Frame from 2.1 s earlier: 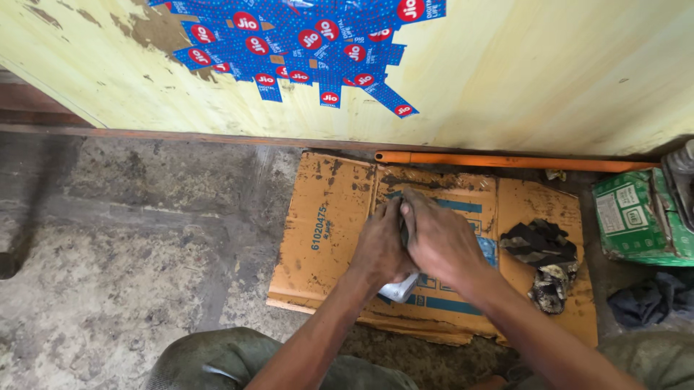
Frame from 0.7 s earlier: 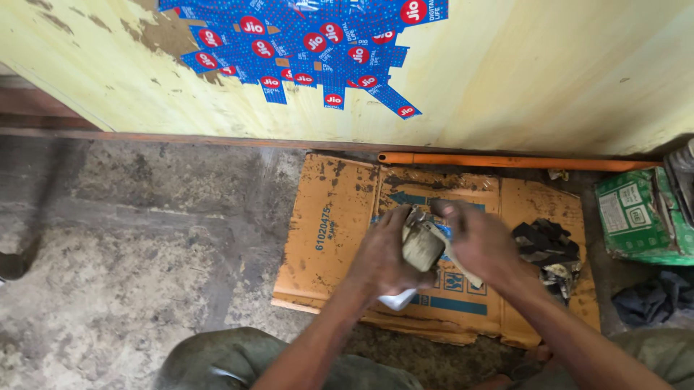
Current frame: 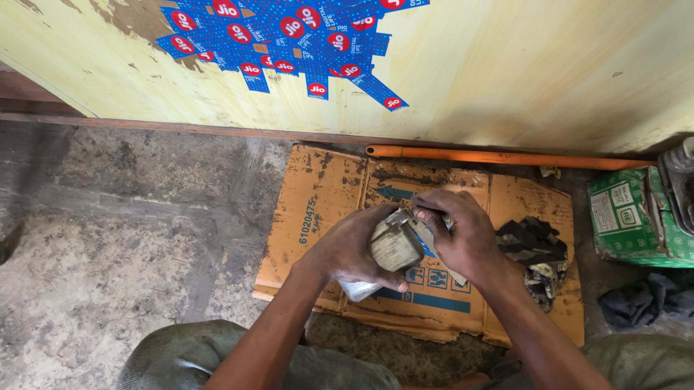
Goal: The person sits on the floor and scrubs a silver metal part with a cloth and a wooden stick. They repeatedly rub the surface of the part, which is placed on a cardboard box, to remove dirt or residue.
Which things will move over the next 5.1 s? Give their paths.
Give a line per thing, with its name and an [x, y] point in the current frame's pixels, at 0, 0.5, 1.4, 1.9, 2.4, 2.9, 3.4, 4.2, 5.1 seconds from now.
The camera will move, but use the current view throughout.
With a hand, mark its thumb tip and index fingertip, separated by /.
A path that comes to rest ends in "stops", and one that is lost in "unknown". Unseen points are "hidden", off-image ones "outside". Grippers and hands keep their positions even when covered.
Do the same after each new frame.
small dark scrubbing cloth: [425, 211] [418, 222] [404, 206] [432, 184] hidden hidden hidden [438, 191] [452, 191]
left hand: [402, 293]/[399, 206] [407, 232]/[403, 217] [394, 227]/[399, 213] [403, 226]/[394, 218] [409, 225]/[400, 220] [404, 219]/[397, 221] [403, 224]/[406, 209] [400, 221]/[393, 222] [400, 226]/[392, 222]
right hand: [418, 217]/[416, 200] [420, 227]/[414, 209] [412, 231]/[398, 216] [447, 207]/[422, 191] [449, 203]/[423, 183] [437, 212]/[415, 198] [441, 229]/[415, 212] [457, 195]/[431, 179] [461, 192]/[439, 179]

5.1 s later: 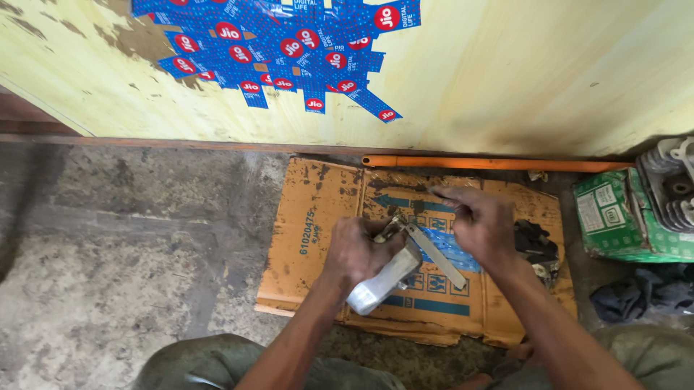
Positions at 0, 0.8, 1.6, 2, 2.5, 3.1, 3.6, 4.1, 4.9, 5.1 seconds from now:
small dark scrubbing cloth: [447, 199] hidden [452, 211] [429, 217] [400, 225] [406, 221] [398, 230] [406, 218] stops
left hand: [399, 235]/[391, 231] [397, 232]/[394, 228] [402, 229]/[394, 213] [403, 229]/[397, 215] [397, 233]/[394, 215] [397, 234]/[393, 226] [395, 228]/[397, 214] [400, 233]/[396, 221] stops
right hand: [456, 200]/[435, 189] [436, 227]/[416, 209] [449, 211]/[441, 195] [405, 228]/[397, 218] [413, 236]/[397, 224] [424, 229]/[402, 214] [412, 244]/[400, 223] [425, 228]/[405, 209] stops

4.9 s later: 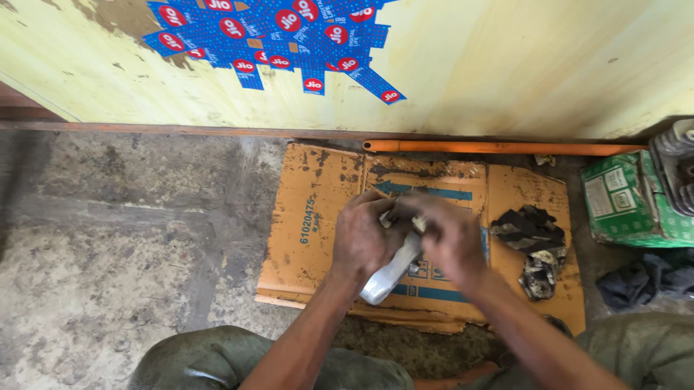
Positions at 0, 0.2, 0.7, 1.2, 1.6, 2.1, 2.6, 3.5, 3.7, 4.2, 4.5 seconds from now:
small dark scrubbing cloth: [402, 210] [404, 208] [403, 207] [402, 207] hidden hidden hidden [430, 182] [422, 187] [402, 198] [410, 193]
left hand: [402, 224]/[398, 210] [401, 222]/[401, 208] [403, 217]/[398, 208] [395, 218]/[393, 204] [394, 222]/[395, 213] [391, 224]/[391, 212] [404, 218]/[394, 207] [404, 196]/[402, 199] [363, 164]/[396, 193] [375, 153]/[393, 208] [380, 158]/[393, 217]
right hand: [428, 224]/[403, 198] [428, 221]/[405, 198] [454, 204]/[433, 184] [400, 236]/[395, 212] [400, 225]/[390, 208] [400, 224]/[394, 213] [417, 196]/[410, 186] [435, 192]/[430, 178] [415, 224]/[405, 196] [400, 235]/[393, 213] [412, 213]/[408, 189]

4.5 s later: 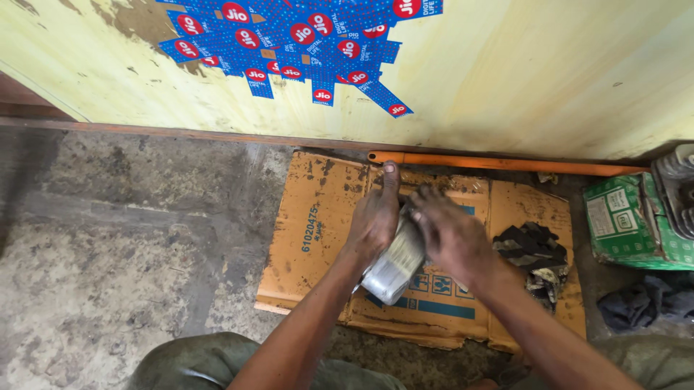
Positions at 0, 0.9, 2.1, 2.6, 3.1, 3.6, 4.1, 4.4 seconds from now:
small dark scrubbing cloth: [414, 200] [413, 195] [422, 192] [414, 191] [415, 203] [415, 214] [429, 194] [424, 200]
right hand: [416, 220]/[413, 196] [406, 228]/[405, 209] [417, 215]/[418, 206] [409, 228]/[408, 221] [439, 189]/[436, 189] [406, 219]/[409, 215] [412, 189]/[426, 184] [402, 199]/[406, 195]

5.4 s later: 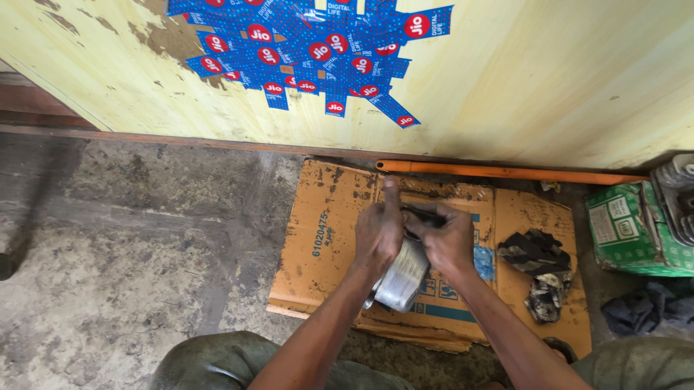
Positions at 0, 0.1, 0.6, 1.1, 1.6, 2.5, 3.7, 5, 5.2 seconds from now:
silver metal engine cover: [403, 268] [403, 269] [403, 268] [403, 269] [403, 267] [402, 266] [407, 270] [415, 276] [412, 278]
small dark scrubbing cloth: [426, 217] [424, 211] [423, 211] [426, 218] [428, 215] [422, 209] [432, 206] [445, 221] [451, 219]
left hand: [384, 179]/[401, 233] [393, 181]/[402, 232] [385, 178]/[400, 230] [393, 183]/[403, 232] [401, 184]/[400, 232] [392, 182]/[400, 226] [397, 187]/[404, 239] [412, 190]/[417, 234] [415, 192]/[422, 229]
right hand: [403, 216]/[406, 207] [411, 210]/[411, 209] [407, 209]/[408, 207] [410, 215]/[414, 215] [409, 212]/[418, 218] [404, 208]/[412, 209] [412, 205]/[420, 211] [431, 235]/[430, 217] [434, 235]/[432, 214]

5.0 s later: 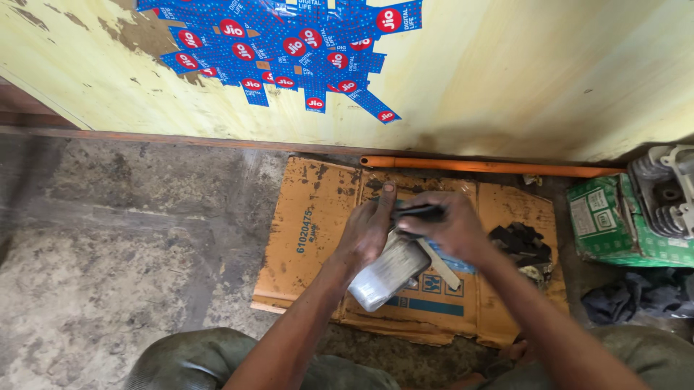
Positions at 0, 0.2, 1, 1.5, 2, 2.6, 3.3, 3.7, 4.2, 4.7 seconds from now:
silver metal engine cover: [389, 268] [386, 269] [381, 267] [379, 272] [380, 276] [376, 278] [384, 269] [384, 269] [385, 272] [384, 275]
small dark scrubbing cloth: [419, 212] [424, 211] [399, 228] [386, 215] [386, 216] [382, 222] [393, 216] [389, 217] [386, 230] [391, 239]
left hand: [384, 182]/[392, 227] [386, 185]/[397, 221] [375, 202]/[376, 206] [363, 207]/[373, 212] [363, 208]/[369, 211] [363, 206]/[373, 213] [360, 207]/[369, 211] [361, 206]/[367, 212] [358, 209]/[360, 215] [355, 209]/[360, 217]
right hand: [404, 227]/[404, 209] [408, 227]/[406, 206] [383, 248]/[392, 223] [378, 234]/[384, 222] [386, 250]/[386, 212] [395, 282]/[389, 222] [378, 225]/[385, 218] [378, 229]/[390, 222] [377, 218]/[382, 222] [379, 225]/[385, 226]

